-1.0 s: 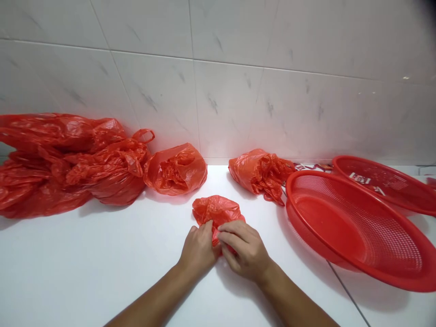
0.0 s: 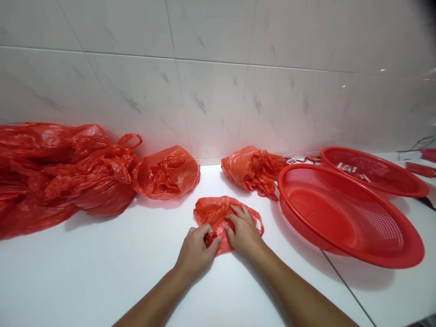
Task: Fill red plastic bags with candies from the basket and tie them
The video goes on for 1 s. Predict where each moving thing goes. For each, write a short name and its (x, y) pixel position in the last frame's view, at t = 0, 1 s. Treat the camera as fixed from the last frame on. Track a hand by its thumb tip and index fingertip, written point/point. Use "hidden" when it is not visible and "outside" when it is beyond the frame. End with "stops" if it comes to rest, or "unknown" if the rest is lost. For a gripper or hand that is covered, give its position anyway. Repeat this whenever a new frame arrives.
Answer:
left hand: (216, 236)/(208, 246) (219, 237)/(228, 223)
right hand: (228, 227)/(224, 221) (224, 247)/(227, 241)

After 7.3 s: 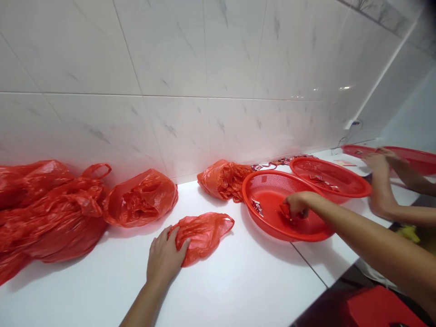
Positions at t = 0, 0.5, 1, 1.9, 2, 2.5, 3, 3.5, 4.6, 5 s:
red plastic bag: (202, 234) (201, 235) (202, 235) (208, 242) (206, 241) (202, 240) (204, 229) (188, 222) (200, 233) (196, 220)
handful of wrapped candies: (287, 211) (266, 203) (256, 207) (200, 250) (200, 253) (203, 240) (208, 229) hidden hidden hidden
left hand: (185, 237)/(177, 228) (184, 239)/(177, 228) (185, 240)/(178, 229) (189, 245)/(186, 227) (186, 242)/(182, 227) (183, 256)/(181, 238) (187, 259)/(171, 244) (187, 243)/(163, 226) (154, 196)/(145, 205) (146, 200)/(141, 195)
right hand: (296, 223)/(290, 217) (280, 211)/(270, 206) (261, 218)/(253, 210) (199, 270)/(197, 251) (199, 271)/(198, 256) (200, 246)/(196, 241) (206, 238)/(204, 222) (217, 218)/(220, 205) (242, 176)/(240, 174) (246, 171)/(237, 178)

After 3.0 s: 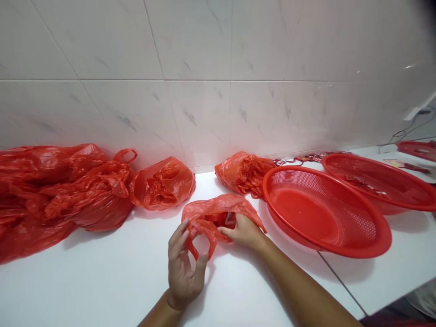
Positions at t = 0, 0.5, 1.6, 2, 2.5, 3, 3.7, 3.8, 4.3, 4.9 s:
red plastic bag: (219, 220) (204, 210) (217, 227) (214, 212) (218, 241) (222, 237) (219, 241) (215, 242) (220, 232) (219, 223)
left hand: (202, 248)/(186, 232) (202, 231)/(179, 212) (171, 181)/(163, 190) (163, 185)/(158, 179) (197, 204)/(203, 207) (211, 200)/(216, 195) (229, 224)/(225, 180) (225, 216)/(228, 187) (218, 192)/(223, 190) (213, 185)/(210, 187)
right hand: (221, 229)/(219, 213) (233, 210)/(236, 197) (267, 168)/(264, 166) (275, 163)/(263, 170) (204, 238)/(201, 201) (210, 187)/(223, 211) (212, 215)/(215, 221) (218, 214)/(215, 215) (217, 192)/(217, 197) (217, 197)/(223, 200)

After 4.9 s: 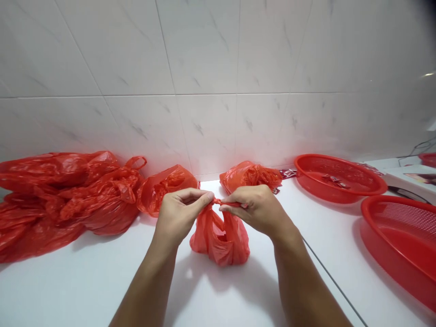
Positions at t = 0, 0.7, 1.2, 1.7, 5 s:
red plastic bag: (220, 236) (228, 239) (227, 227) (246, 250) hidden
red plastic basket: (339, 178) (339, 178) (339, 178) (339, 178) outside
left hand: (215, 195)/(213, 197) (204, 188)/(197, 183) (207, 198)/(206, 197) (261, 267)/(249, 227) unknown
right hand: (219, 208)/(225, 212) (245, 184)/(255, 200) (249, 189)/(265, 198) (247, 207)/(259, 214) outside

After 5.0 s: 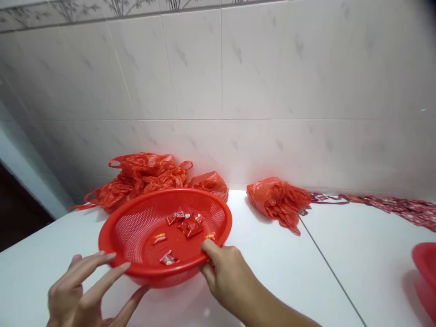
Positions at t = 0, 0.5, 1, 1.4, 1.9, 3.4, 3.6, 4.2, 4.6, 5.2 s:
red plastic basket: (166, 236) (147, 222) (134, 211) stops
red plastic bag: hidden hidden hidden hidden hidden hidden (225, 247) (228, 251) (232, 249) (250, 242)
open red bag stuffed with bags: (208, 185) (208, 185) (208, 185) (210, 188) (225, 187) (219, 197) (212, 189) stops
right hand: (202, 268)/(201, 269) (213, 285)/(199, 254) (230, 238)/(227, 233) (239, 223)/(238, 224) (239, 227)/(238, 216) (230, 220)/(230, 211) (230, 215)/(231, 205) (235, 252)/(235, 231) (242, 257)/(240, 231) (258, 227)/(256, 237)

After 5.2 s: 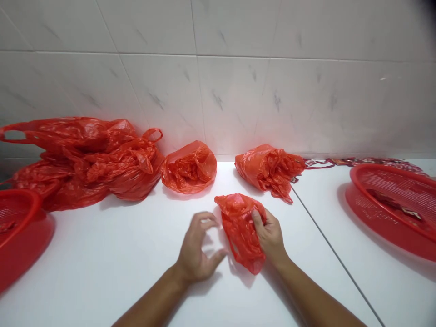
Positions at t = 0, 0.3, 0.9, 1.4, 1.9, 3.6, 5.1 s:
red plastic bag: (243, 229) (228, 228) (237, 227) (238, 233) (236, 242) (236, 233) hidden
left hand: (227, 249)/(221, 226) (228, 260)/(244, 237) (211, 227)/(213, 217) (213, 241)/(219, 227) (224, 257)/(232, 224) (222, 253)/(228, 226) unknown
right hand: (253, 211)/(249, 220) (248, 215)/(243, 221) (267, 204)/(270, 201) (224, 256)/(225, 254) (289, 215)/(287, 213) unknown

